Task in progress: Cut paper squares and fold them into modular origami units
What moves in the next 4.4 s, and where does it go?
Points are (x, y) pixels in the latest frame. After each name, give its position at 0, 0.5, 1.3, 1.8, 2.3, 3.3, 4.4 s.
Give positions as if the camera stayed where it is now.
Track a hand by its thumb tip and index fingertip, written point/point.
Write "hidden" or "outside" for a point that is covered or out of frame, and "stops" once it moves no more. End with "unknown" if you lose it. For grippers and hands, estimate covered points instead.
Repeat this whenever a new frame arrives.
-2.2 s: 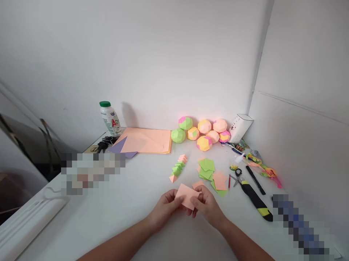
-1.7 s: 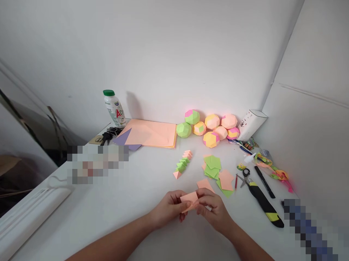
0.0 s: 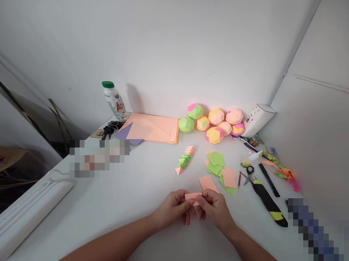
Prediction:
left hand: (195, 198)/(193, 204) (195, 199)/(193, 206) (196, 201)/(192, 207) (197, 205)/(193, 218) (198, 205)/(189, 219) (197, 204)/(189, 216) (190, 193)/(194, 195)
right hand: (198, 196)/(200, 205) (197, 195)/(201, 205) (198, 196)/(201, 205) (197, 200)/(198, 208) (195, 210)/(192, 210) (200, 200)/(201, 200) (202, 197)/(195, 200)

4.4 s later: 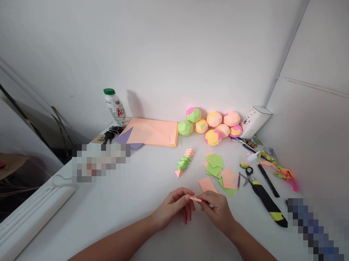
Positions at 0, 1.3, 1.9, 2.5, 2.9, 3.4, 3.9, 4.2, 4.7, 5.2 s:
left hand: (190, 194)/(194, 197) (193, 201)/(196, 197) (193, 195)/(193, 204) (196, 201)/(195, 207) (196, 202)/(192, 208) (195, 200)/(195, 205) (195, 199)/(191, 207) (195, 201)/(189, 207) stops
right hand: (201, 199)/(195, 201) (203, 200)/(193, 200) (197, 203)/(193, 209) (196, 201)/(198, 205) (197, 200)/(198, 206) (196, 197)/(197, 204) (197, 195)/(201, 207) (196, 196)/(200, 207) (193, 207)/(200, 211) (198, 202)/(200, 204)

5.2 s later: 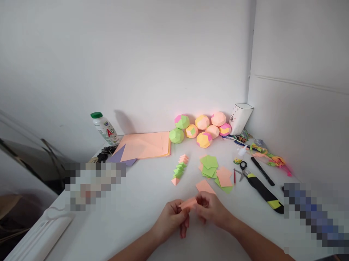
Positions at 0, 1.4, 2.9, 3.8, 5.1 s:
left hand: (192, 206)/(188, 213) (189, 205)/(185, 192) (186, 196)/(188, 207) (192, 206)/(191, 213) (194, 207)/(194, 217)
right hand: (195, 205)/(198, 206) (194, 202)/(200, 213) (199, 216)/(192, 210) (195, 203)/(197, 211) (194, 205)/(194, 207)

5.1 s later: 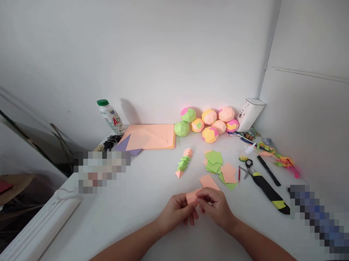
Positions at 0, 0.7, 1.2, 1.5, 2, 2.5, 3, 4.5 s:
peach paper square: (193, 197) (193, 196) (192, 194) (193, 197) (195, 192) (198, 194) (198, 206) (194, 203)
left hand: (198, 201)/(197, 210) (197, 199)/(193, 208) (196, 198)/(192, 207) (197, 202)/(194, 208) (194, 195)/(183, 196) (194, 197)/(196, 192) (194, 198)/(191, 202) (196, 203)/(198, 211)
right hand: (198, 199)/(198, 201) (195, 203)/(200, 206) (198, 202)/(201, 203) (198, 204)/(202, 207) (200, 202)/(206, 204) (204, 199)/(197, 195) (199, 200)/(202, 208) (198, 200)/(200, 200)

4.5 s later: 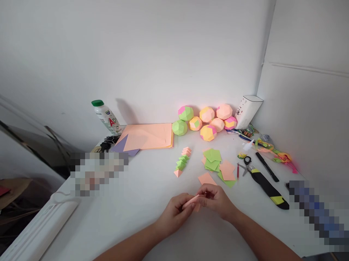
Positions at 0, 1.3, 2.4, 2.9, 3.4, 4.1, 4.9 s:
peach paper square: (193, 202) (194, 207) (197, 207) (198, 207) (197, 208) (195, 203) (195, 202)
left hand: (195, 202)/(196, 209) (195, 200)/(190, 215) (191, 195)/(189, 204) (192, 197)/(191, 206) (191, 198)/(189, 200) (191, 198)/(187, 204) (190, 195)/(186, 191)
right hand: (197, 198)/(199, 198) (196, 202)/(192, 199) (197, 198)/(195, 204) (197, 198)/(195, 205) (197, 199)/(196, 206) (205, 195)/(205, 197) (198, 195)/(198, 197)

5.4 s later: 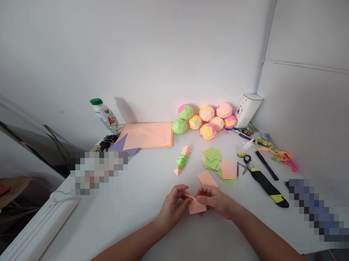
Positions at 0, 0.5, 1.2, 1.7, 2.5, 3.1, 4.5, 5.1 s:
peach paper square: (196, 204) (192, 200) (192, 196) (193, 199) (195, 204) stops
left hand: (189, 197)/(187, 189) (190, 195)/(186, 192) (190, 199)/(193, 185) (191, 199)/(194, 188) (194, 199)/(196, 214) (195, 201)/(202, 202) (195, 201)/(193, 209) (193, 198)/(190, 204)

